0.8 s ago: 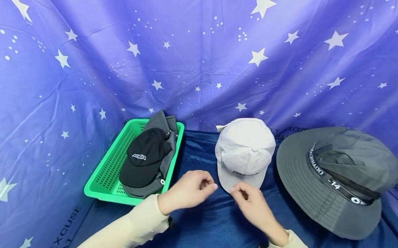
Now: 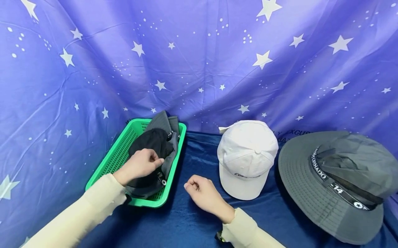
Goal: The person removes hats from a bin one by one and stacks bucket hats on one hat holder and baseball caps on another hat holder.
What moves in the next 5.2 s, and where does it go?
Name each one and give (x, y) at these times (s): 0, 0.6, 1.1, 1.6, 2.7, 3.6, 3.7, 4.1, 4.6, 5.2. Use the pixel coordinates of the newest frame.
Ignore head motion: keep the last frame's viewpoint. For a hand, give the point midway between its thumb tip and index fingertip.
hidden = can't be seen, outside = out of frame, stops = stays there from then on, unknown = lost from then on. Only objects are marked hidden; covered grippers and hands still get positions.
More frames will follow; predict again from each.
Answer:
black COLORADO baseball cap: (151, 143) (151, 143) (143, 156) (143, 157) (143, 156) (148, 154) (148, 154) (150, 154) (147, 155) (141, 157)
left hand: (165, 163) (144, 165) (139, 164) (143, 163) (139, 154) (157, 128) (158, 129) (159, 131) (156, 129) (144, 128)
right hand: (191, 189) (178, 179) (174, 178) stops

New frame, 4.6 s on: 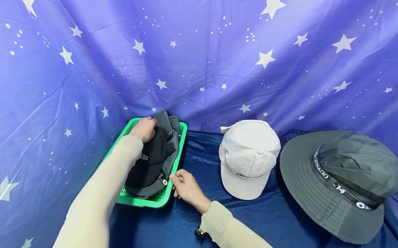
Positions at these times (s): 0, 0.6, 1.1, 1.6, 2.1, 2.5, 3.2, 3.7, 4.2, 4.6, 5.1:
black COLORADO baseball cap: (150, 156) (146, 156) (143, 155) (154, 145) (178, 149) (198, 160) (212, 175) (221, 182) (226, 186) (227, 188) (229, 190)
left hand: (157, 128) (145, 127) (140, 127) (142, 115) (165, 118) (186, 131) (190, 139) (201, 164) (210, 180) (208, 186) (209, 182)
right hand: (175, 180) (176, 180) (176, 180) (178, 178) (207, 171) (221, 171) (244, 175) (255, 178) (260, 180) stops

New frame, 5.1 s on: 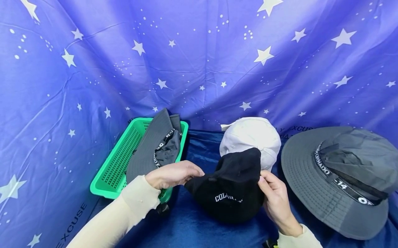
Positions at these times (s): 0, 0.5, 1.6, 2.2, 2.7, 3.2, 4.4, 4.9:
black COLORADO baseball cap: (229, 187) (229, 181) (252, 158) (260, 114) (262, 128) (259, 147) (251, 158) (253, 158)
left hand: (209, 179) (203, 155) (219, 148) (234, 99) (239, 113) (238, 131) (228, 149) (231, 139)
right hand: (260, 178) (265, 182) (292, 156) (296, 116) (296, 129) (292, 153) (281, 166) (283, 163)

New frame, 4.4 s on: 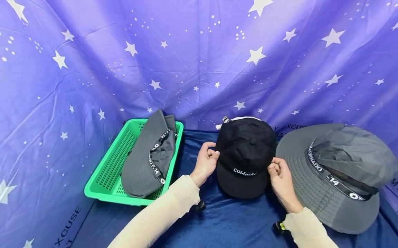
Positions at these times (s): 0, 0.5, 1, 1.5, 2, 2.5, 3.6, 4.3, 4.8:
left hand: (223, 149) (225, 139) (226, 132) (229, 122) (230, 122) (229, 123) (222, 143) (221, 143) (224, 155)

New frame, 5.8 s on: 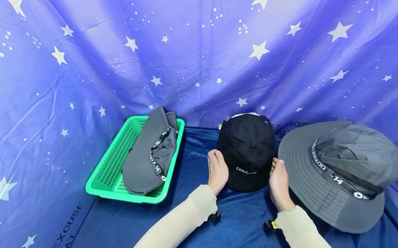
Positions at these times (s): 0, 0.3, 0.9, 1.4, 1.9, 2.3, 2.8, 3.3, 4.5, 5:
left hand: (224, 152) (224, 158) (224, 175) (206, 175) (180, 166) (162, 161) (145, 164) (140, 163) (134, 156) (121, 149)
right hand: (284, 159) (284, 167) (270, 180) (237, 180) (210, 178) (191, 178) (177, 178) (173, 180) stops

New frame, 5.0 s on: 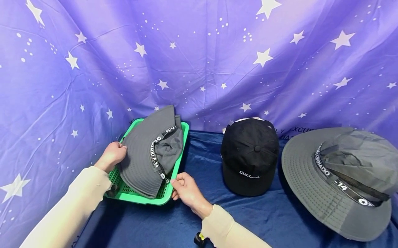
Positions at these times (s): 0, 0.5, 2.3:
gray bucket hat with lettered band: (150, 152) (153, 152) (196, 169)
left hand: (128, 150) (133, 150) (198, 177)
right hand: (177, 182) (177, 183) (214, 167)

